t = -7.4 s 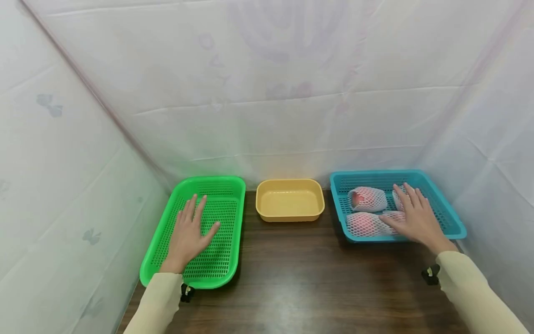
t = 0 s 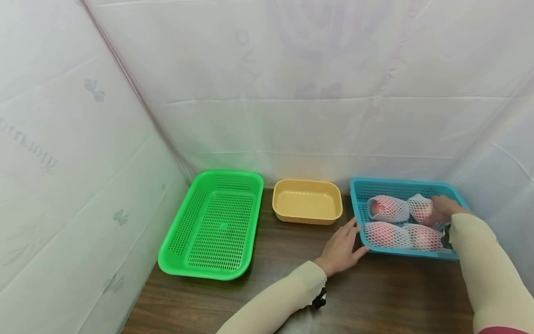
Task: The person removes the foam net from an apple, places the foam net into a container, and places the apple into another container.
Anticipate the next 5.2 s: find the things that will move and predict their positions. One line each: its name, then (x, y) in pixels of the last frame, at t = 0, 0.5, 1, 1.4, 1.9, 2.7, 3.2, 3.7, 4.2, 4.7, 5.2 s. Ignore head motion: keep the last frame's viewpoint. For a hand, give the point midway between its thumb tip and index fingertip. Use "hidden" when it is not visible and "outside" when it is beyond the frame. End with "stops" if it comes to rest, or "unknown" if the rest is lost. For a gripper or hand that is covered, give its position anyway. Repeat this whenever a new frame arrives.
red apple: hidden hidden hidden (431, 198) (431, 199) (425, 203) (423, 206) (412, 210) (398, 212) (379, 215) (360, 216)
white foam net: hidden hidden hidden (427, 196) (427, 196) (420, 200) (417, 204) (408, 207) (393, 210) (375, 212) (356, 214)

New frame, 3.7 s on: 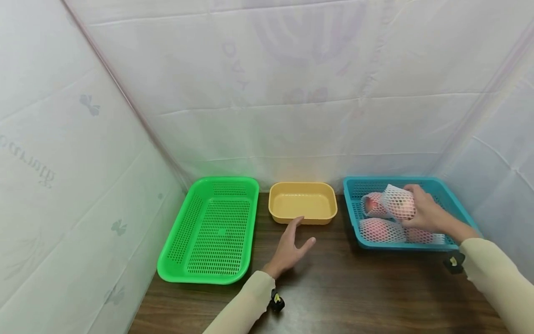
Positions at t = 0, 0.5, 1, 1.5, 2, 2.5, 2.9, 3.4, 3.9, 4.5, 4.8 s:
red apple: (403, 205) (390, 208) (372, 211) (354, 214) (340, 217) (329, 221) (323, 225) (315, 231) (308, 237) (301, 240) (301, 241)
white foam net: (399, 202) (385, 206) (368, 209) (350, 212) (337, 215) (325, 220) (319, 225) (312, 230) (305, 236) (299, 240) (298, 240)
right hand: (396, 206) (384, 209) (366, 212) (347, 213) (332, 217) (323, 222) (317, 227) (309, 231) (302, 237) (295, 241) unknown

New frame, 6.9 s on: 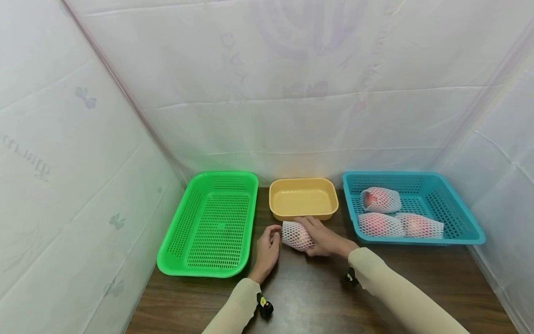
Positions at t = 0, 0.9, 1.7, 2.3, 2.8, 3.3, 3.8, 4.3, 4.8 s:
red apple: (299, 237) (304, 235) (306, 237) (305, 237) (302, 237) (300, 238) (297, 238) (288, 239) (280, 241)
white foam net: (297, 236) (301, 234) (304, 237) (308, 236) (306, 237) (305, 238) (303, 238) (302, 236) (304, 233)
left hand: (273, 230) (281, 231) (291, 236) (295, 236) (292, 237) (291, 239) (290, 240) (283, 238) (275, 240)
right hand: (293, 236) (297, 234) (298, 236) (301, 236) (305, 236) (307, 235) (306, 237) (309, 231) (310, 226)

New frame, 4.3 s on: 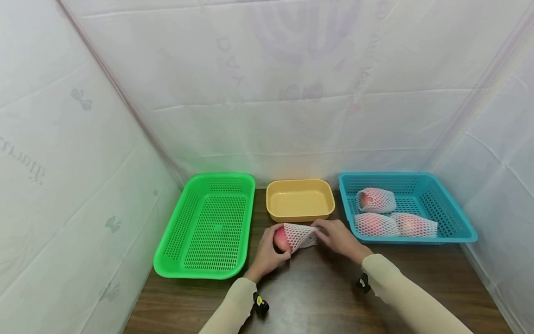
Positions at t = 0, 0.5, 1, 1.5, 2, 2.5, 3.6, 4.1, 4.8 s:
white foam net: (300, 237) (301, 233) (300, 224) (298, 212) (290, 197) (285, 194) (289, 199) (293, 200) (293, 200)
right hand: (306, 232) (307, 227) (307, 217) (303, 207) (298, 197) (287, 198) (288, 208) (291, 210) (285, 222)

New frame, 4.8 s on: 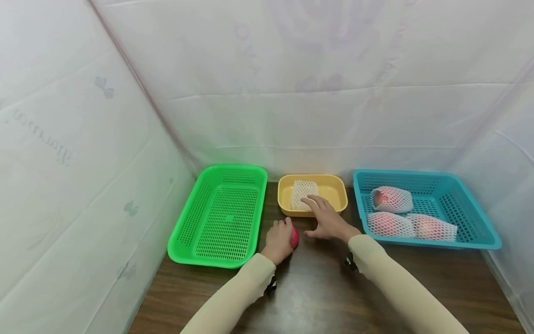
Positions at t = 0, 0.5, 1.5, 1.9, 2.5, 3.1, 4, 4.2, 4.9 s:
red apple: (290, 238) (292, 231) (259, 207) (248, 204) (237, 202) (225, 201) (217, 204) stops
left hand: (284, 237) (286, 232) (255, 207) (245, 204) (233, 202) (220, 202) (211, 203) (210, 204) (207, 207)
right hand: (296, 217) (292, 224) (273, 223) (262, 223) (252, 224) (247, 225) stops

